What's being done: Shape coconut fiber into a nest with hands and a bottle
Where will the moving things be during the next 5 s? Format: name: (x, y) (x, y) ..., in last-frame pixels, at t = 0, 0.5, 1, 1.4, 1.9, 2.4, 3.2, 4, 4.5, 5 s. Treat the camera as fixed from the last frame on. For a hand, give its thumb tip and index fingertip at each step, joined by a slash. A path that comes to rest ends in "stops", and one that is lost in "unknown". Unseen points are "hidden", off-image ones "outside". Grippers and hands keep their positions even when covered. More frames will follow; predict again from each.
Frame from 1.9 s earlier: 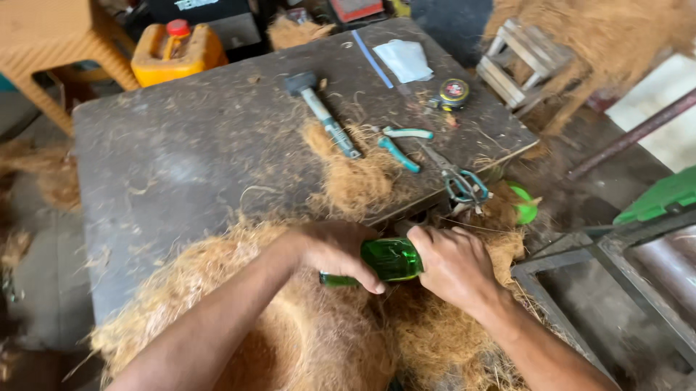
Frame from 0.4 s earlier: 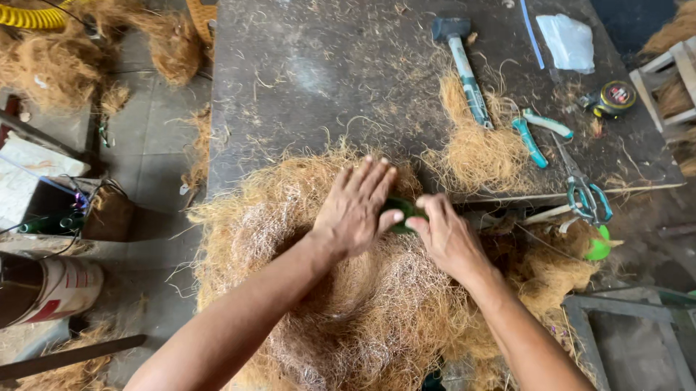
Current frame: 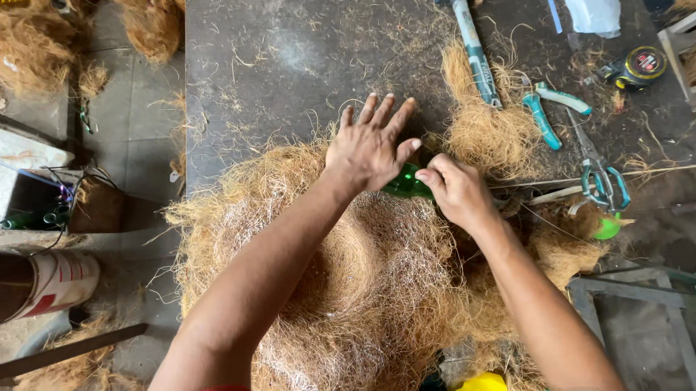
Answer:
green glass bottle: (405, 180) (404, 161) (354, 195) (318, 237) (323, 177) (326, 157) (330, 154) (330, 153) (329, 144) (330, 142)
left hand: (418, 141)/(411, 104) (423, 101)/(408, 74) (313, 214)/(316, 159) (323, 311)/(296, 263) (322, 181)/(290, 140) (317, 131)/(289, 98) (316, 111)/(297, 82) (320, 119)/(303, 93) (316, 107)/(298, 80) (317, 101)/(297, 78)
right hand: (420, 176)/(431, 180) (423, 171)/(429, 173) (382, 219)/(391, 188) (356, 245)/(364, 222) (345, 175)/(356, 168) (337, 144)/(355, 152) (339, 133)/(359, 148) (344, 128)/(358, 153) (349, 118)/(366, 152) (347, 117)/(366, 151)

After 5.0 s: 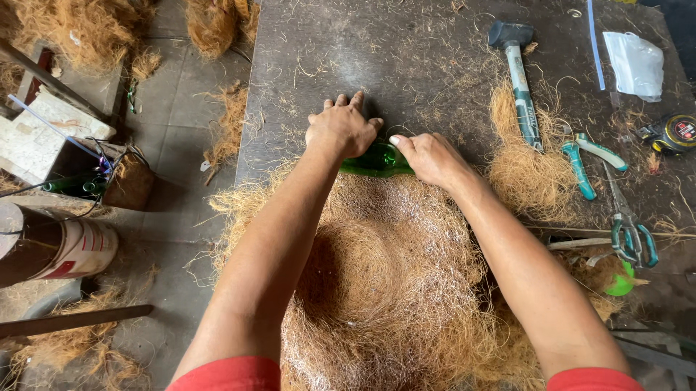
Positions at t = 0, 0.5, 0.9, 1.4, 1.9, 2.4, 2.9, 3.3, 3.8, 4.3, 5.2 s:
green glass bottle: (378, 159) (391, 120) (454, 155) (408, 253) (434, 219) (440, 202) (440, 205) (438, 195) (438, 193) (441, 169) (459, 165)
left hand: (377, 119)/(358, 95) (369, 71)/(353, 47) (279, 192)/(263, 153) (386, 300)/(394, 257) (445, 207)/(419, 173) (455, 171)/(442, 135) (462, 167)/(446, 132) (462, 149)/(444, 117) (463, 144)/(442, 115) (427, 120)/(422, 89) (247, 265)/(236, 250)
right hand: (399, 138)/(411, 172) (422, 95)/(424, 126) (457, 201)/(474, 197) (438, 282)/(444, 264) (456, 228)/(456, 225) (460, 200)/(462, 203) (467, 194)/(456, 211) (470, 185)/(463, 205) (475, 182)/(468, 209) (477, 166)/(469, 187) (454, 218)/(462, 209)

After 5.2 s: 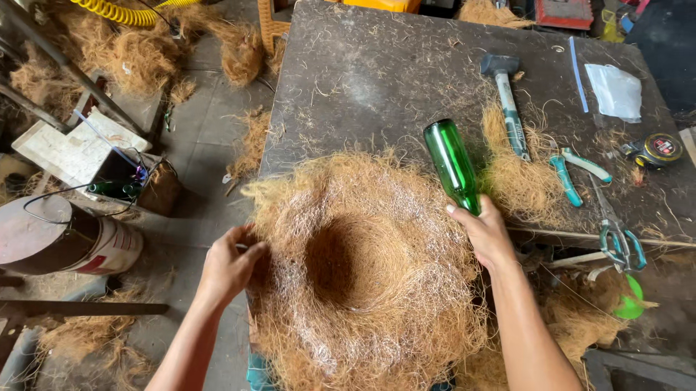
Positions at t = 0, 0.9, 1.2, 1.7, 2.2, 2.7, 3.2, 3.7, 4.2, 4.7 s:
green glass bottle: (452, 165) (470, 266) (394, 249) (396, 224) (407, 204) (410, 187) (410, 181) (411, 178) (415, 161) (409, 243)
left hand: (266, 243)/(257, 233) (318, 177)/(337, 146) (349, 248)/(363, 223) (400, 238)/(384, 195) (410, 184)/(406, 147) (427, 145)/(418, 114) (430, 131)/(417, 102) (430, 123)/(415, 97) (423, 100)/(422, 83) (401, 284)/(411, 243)
right hand: (449, 210)/(456, 205) (492, 311)/(498, 302) (423, 270)/(424, 252) (414, 242)/(418, 230) (422, 213)/(422, 206) (434, 180)/(432, 194) (439, 174)/(439, 193) (436, 168)/(445, 192) (451, 150)/(444, 174) (426, 275)/(434, 260)

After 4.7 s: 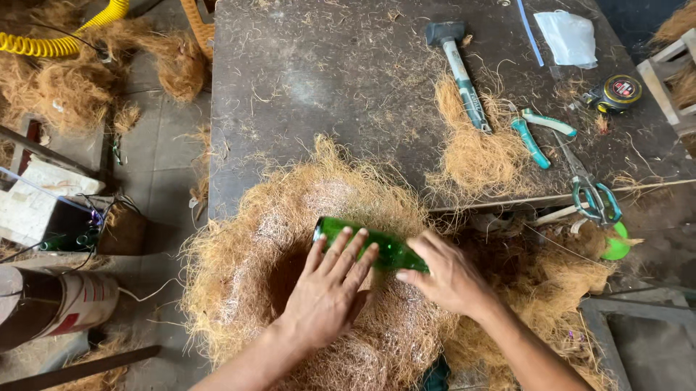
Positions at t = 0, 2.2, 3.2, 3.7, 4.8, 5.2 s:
green glass bottle: (375, 247) (367, 171) (375, 167) (409, 189) (349, 241) (368, 209)
coconut fiber nest: (318, 282) (318, 282) (335, 280) (333, 276) (321, 285) (321, 285)
right hand: (400, 276)/(406, 256) (385, 200)/(404, 203) (393, 210)/(406, 206) (421, 231)/(426, 225) (380, 258)/(383, 240) (390, 217)/(388, 209)

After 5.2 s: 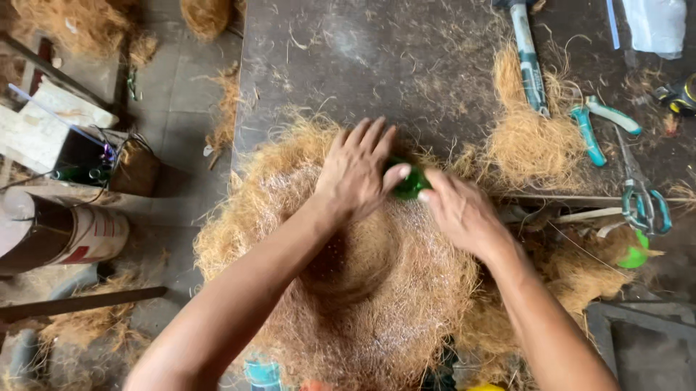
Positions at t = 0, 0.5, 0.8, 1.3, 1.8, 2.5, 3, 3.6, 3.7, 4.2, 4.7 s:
green glass bottle: (402, 181) (403, 186) (411, 161) (411, 157) (412, 152) (423, 114) (411, 117) (452, 170) (464, 175) (373, 213) (388, 180)
left hand: (405, 173)/(388, 131) (406, 169)/(395, 129) (425, 121)/(414, 94) (425, 114)/(415, 90) (431, 107)/(417, 85) (342, 118)/(326, 82) (240, 217)/(232, 208) (263, 147)/(263, 142) (275, 141)/(274, 134) (280, 157)/(276, 121) (384, 181)/(367, 135)
right hand: (424, 193)/(422, 184) (425, 195)/(421, 184) (442, 166)/(434, 170) (441, 153)/(435, 171) (443, 145)/(434, 163) (450, 139)/(449, 150) (427, 172)/(439, 162) (453, 215)/(459, 205) (461, 222)/(464, 215) (408, 243)/(410, 218) (410, 197)/(411, 179)

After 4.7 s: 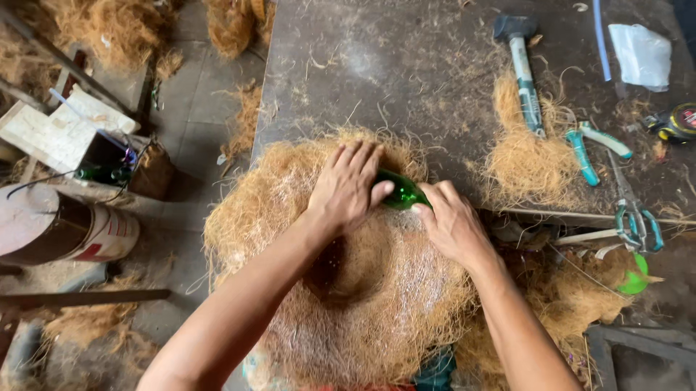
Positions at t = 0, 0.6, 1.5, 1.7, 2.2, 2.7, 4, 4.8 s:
green glass bottle: (398, 191) (404, 168) (403, 163) (403, 162) (410, 155) (427, 198) (433, 168) (442, 168)
left hand: (394, 190)/(381, 150) (415, 135)/(403, 105) (420, 119)/(408, 96) (420, 115)/(409, 94) (413, 90)/(403, 74) (419, 203)/(414, 167) (392, 155)/(376, 112) (253, 225)/(230, 199)
right hand: (417, 209)/(418, 193) (433, 173)/(427, 179) (435, 157)/(428, 175) (434, 154)/(428, 172) (433, 143)/(431, 161) (442, 217)/(453, 222) (453, 207)/(465, 203) (444, 225)/(456, 216)

